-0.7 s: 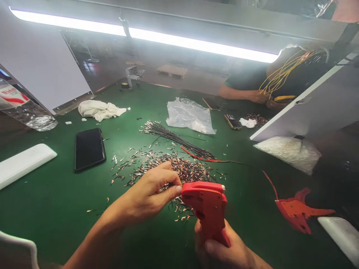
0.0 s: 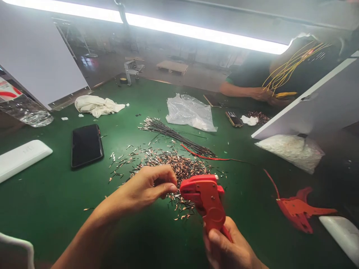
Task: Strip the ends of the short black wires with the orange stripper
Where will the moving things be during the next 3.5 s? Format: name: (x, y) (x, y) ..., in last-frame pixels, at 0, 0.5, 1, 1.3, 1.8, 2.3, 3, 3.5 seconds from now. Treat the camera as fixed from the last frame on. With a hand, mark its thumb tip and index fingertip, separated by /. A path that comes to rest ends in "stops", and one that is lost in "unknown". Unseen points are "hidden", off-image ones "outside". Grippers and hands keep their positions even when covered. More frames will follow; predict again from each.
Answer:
orange wire stripper: (210, 203) (229, 188) (216, 196) (217, 196) (215, 199) (213, 201) (213, 204) (213, 205)
short black wire: (177, 190) (174, 173) (178, 174) (180, 178) (182, 180) (183, 185) (180, 186) (182, 188)
left hand: (176, 187)/(173, 193) (171, 173)/(172, 183) (172, 173)/(176, 180) (176, 179)/(178, 188) (177, 180)/(180, 189) (177, 183)/(180, 194) (174, 186)/(176, 197) (179, 187)/(183, 196)
right hand: (213, 233)/(205, 251) (225, 208)/(212, 222) (220, 220)/(201, 233) (221, 220)/(203, 234) (220, 227)/(202, 239) (219, 229)/(203, 243) (219, 231)/(206, 254) (217, 229)/(206, 256)

